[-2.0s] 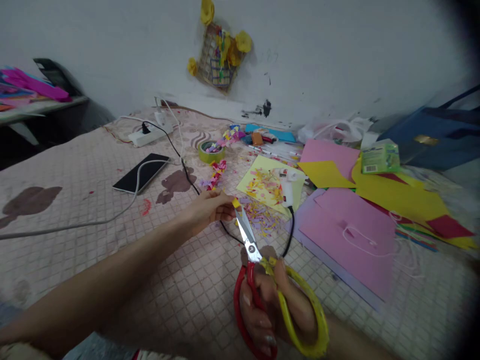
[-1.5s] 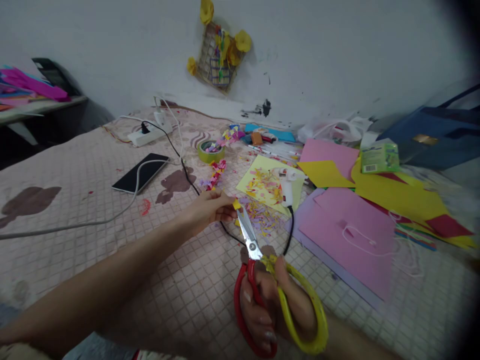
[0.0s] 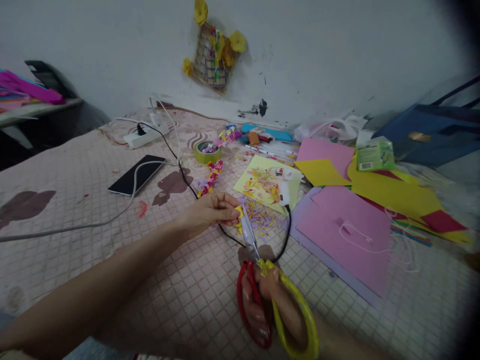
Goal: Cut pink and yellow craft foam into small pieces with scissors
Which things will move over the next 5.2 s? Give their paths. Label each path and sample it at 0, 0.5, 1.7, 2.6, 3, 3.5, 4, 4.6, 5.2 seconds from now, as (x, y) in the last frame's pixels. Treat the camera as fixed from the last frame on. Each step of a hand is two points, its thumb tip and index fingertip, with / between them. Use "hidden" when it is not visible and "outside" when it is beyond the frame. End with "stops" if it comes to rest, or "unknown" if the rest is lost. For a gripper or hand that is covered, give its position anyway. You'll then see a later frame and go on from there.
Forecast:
left hand: (243, 215)/(238, 207) (242, 216)/(239, 207) (243, 219)/(236, 221) (235, 207)/(234, 203) (235, 206)/(235, 201) (234, 206)/(235, 201) (238, 205)/(237, 204) (243, 214)/(240, 208) (244, 215)/(242, 205)
right hand: (272, 268)/(247, 297) (265, 275)/(245, 301) (272, 268)/(253, 289) (275, 260)/(245, 299) (272, 256)/(245, 299) (272, 255)/(245, 298) (273, 254)/(245, 297) (272, 258)/(243, 295) (266, 268)/(246, 295)

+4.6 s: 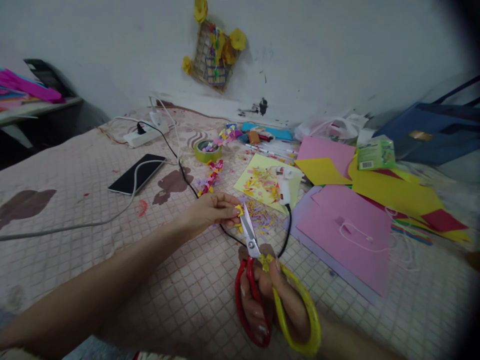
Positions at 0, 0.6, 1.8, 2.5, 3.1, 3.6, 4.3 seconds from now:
left hand: (243, 213)/(240, 207) (244, 214)/(242, 204) (242, 217)/(240, 208) (238, 221)/(237, 219) (241, 223)/(236, 223) (243, 223)/(238, 228) (238, 219)/(238, 229)
right hand: (273, 257)/(244, 294) (266, 266)/(247, 293) (266, 273)/(250, 295) (268, 264)/(253, 285) (270, 261)/(253, 288) (269, 262)/(252, 287) (267, 263)/(248, 278)

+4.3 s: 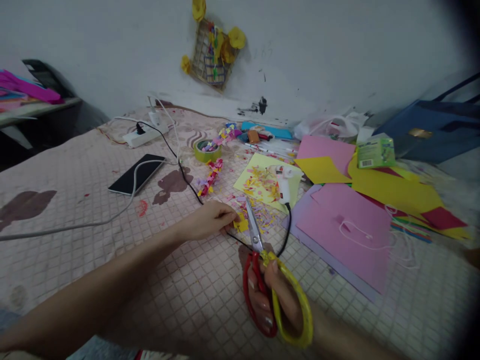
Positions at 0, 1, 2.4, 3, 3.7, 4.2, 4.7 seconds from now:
small yellow foam piece: hidden (235, 205) (239, 205) (241, 209) (244, 211) (241, 209) (240, 208)
left hand: (238, 218)/(238, 228) (237, 204)/(236, 206) (242, 206)/(241, 194) (242, 213)/(241, 213) (247, 210)/(242, 217) (248, 215)/(239, 220) (247, 214)/(239, 218)
right hand: (267, 262)/(248, 277) (278, 251)/(253, 294) (279, 253)/(253, 301) (277, 264)/(247, 297) (273, 271)/(248, 291) (270, 271)/(246, 295) (267, 273)/(249, 299)

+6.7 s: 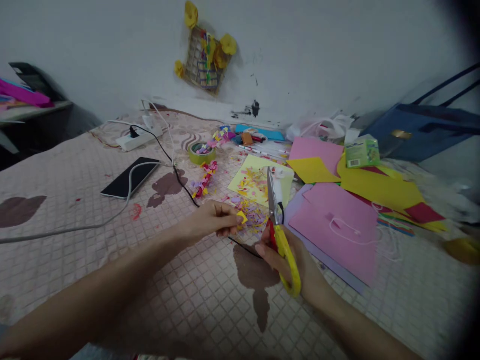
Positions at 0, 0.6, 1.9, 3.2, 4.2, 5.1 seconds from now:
scissors with red and yellow handles: (277, 229) (277, 224) (277, 223) hidden (272, 241) (272, 240)
small yellow foam piece: (241, 217) (253, 238) (252, 237) (249, 199) stops
left hand: (247, 220)/(237, 232) (257, 234)/(250, 243) (256, 233)/(249, 239) (252, 197)/(248, 203) stops
right hand: (255, 246)/(265, 247) (256, 243)/(263, 240) (256, 237)/(263, 237) unknown

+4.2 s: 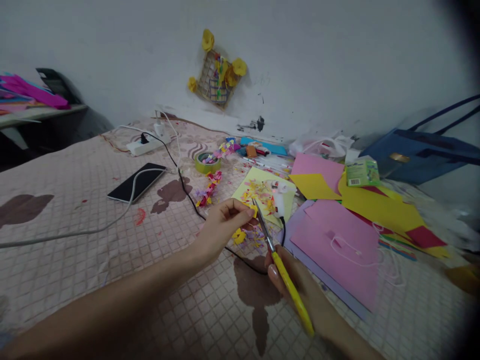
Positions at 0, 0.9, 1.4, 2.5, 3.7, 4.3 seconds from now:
right hand: (263, 267)/(274, 276) (265, 263)/(272, 273) (264, 264)/(271, 274) (266, 267)/(271, 275) (272, 262)/(275, 276) (267, 265)/(271, 278)

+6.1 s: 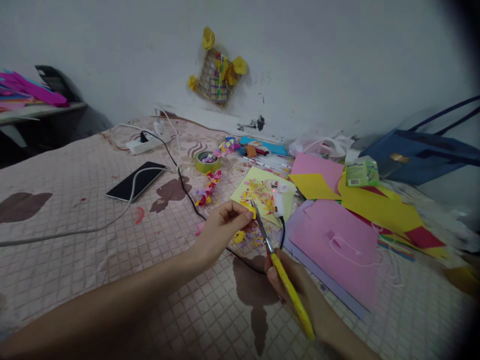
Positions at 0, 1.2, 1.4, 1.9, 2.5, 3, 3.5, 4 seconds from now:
scissors with red and yellow handles: (273, 257) (276, 257) (276, 257) (277, 257) (285, 246) (293, 238) (289, 239) (295, 240)
small yellow foam piece: (253, 212) (252, 211) (252, 212) (251, 210) (260, 230) (268, 259) (267, 251) (266, 258)
left hand: (255, 213)/(251, 218) (255, 212)/(249, 217) (255, 212)/(249, 216) (253, 211)/(247, 216) (264, 231)/(254, 235) (275, 255)/(266, 260) (274, 256)/(271, 256) (274, 256)/(267, 256)
right hand: (264, 266)/(268, 276) (265, 269)/(274, 279) (266, 270)/(273, 278) (267, 269)/(274, 277) (272, 258)/(276, 265) (272, 255)/(276, 253) (271, 254)/(273, 258) (271, 255)/(277, 255)

